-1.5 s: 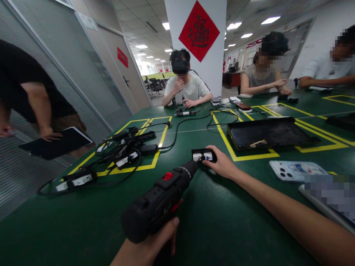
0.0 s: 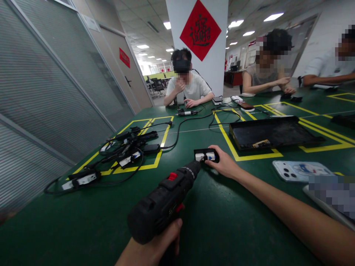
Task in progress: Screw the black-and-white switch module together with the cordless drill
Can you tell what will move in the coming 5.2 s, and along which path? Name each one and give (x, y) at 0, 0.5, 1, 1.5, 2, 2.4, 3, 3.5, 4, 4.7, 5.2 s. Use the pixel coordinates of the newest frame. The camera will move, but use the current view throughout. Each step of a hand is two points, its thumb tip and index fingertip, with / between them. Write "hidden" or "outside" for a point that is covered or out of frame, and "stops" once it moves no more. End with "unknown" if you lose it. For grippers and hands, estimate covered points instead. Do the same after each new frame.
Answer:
black and red cordless drill: (165, 202) (165, 201) (160, 200) stops
left hand: (182, 216)/(180, 206) (183, 216)/(180, 200) (178, 213)/(177, 203) (179, 210)/(181, 205) (178, 209)/(182, 206) (178, 210)/(180, 202) (179, 209)/(179, 200) (178, 209)/(179, 199) (178, 208)/(175, 194) (179, 209)/(179, 195) (180, 209)/(184, 199)

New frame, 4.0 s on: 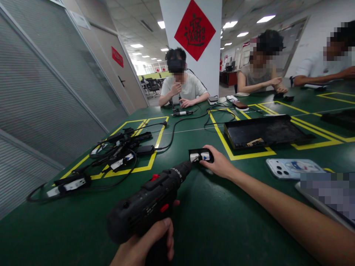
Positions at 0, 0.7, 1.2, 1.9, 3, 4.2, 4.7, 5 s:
left hand: (171, 212)/(169, 197) (171, 213)/(173, 198) (172, 213)/(178, 202) (173, 213)/(174, 206) (174, 214)/(174, 199) stops

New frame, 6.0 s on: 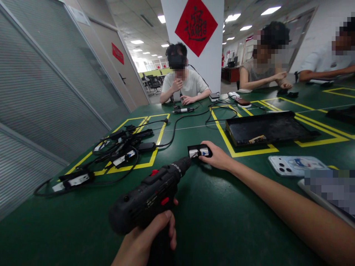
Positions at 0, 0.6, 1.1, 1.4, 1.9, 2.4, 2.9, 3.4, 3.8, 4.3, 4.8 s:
left hand: (172, 206)/(173, 196) (173, 205)/(175, 200) (175, 206)/(177, 203) (172, 204)/(173, 196) (173, 205)/(175, 200) (172, 204)/(174, 194) (171, 204)/(173, 196) stops

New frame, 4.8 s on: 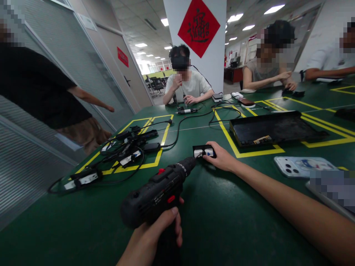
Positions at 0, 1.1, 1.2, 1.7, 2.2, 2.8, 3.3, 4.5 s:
left hand: (177, 202)/(180, 197) (177, 202)/(181, 198) (177, 202)/(180, 197) (175, 198)/(181, 217) (169, 195)/(177, 191) (174, 196)/(181, 205) (178, 201)/(178, 195) (181, 200)/(180, 195)

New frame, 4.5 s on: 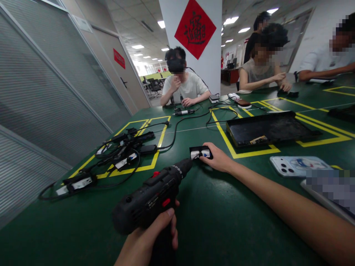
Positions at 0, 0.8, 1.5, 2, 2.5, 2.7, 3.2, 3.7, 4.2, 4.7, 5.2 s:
black and red cordless drill: (152, 199) (157, 201) (161, 203) (158, 202) stops

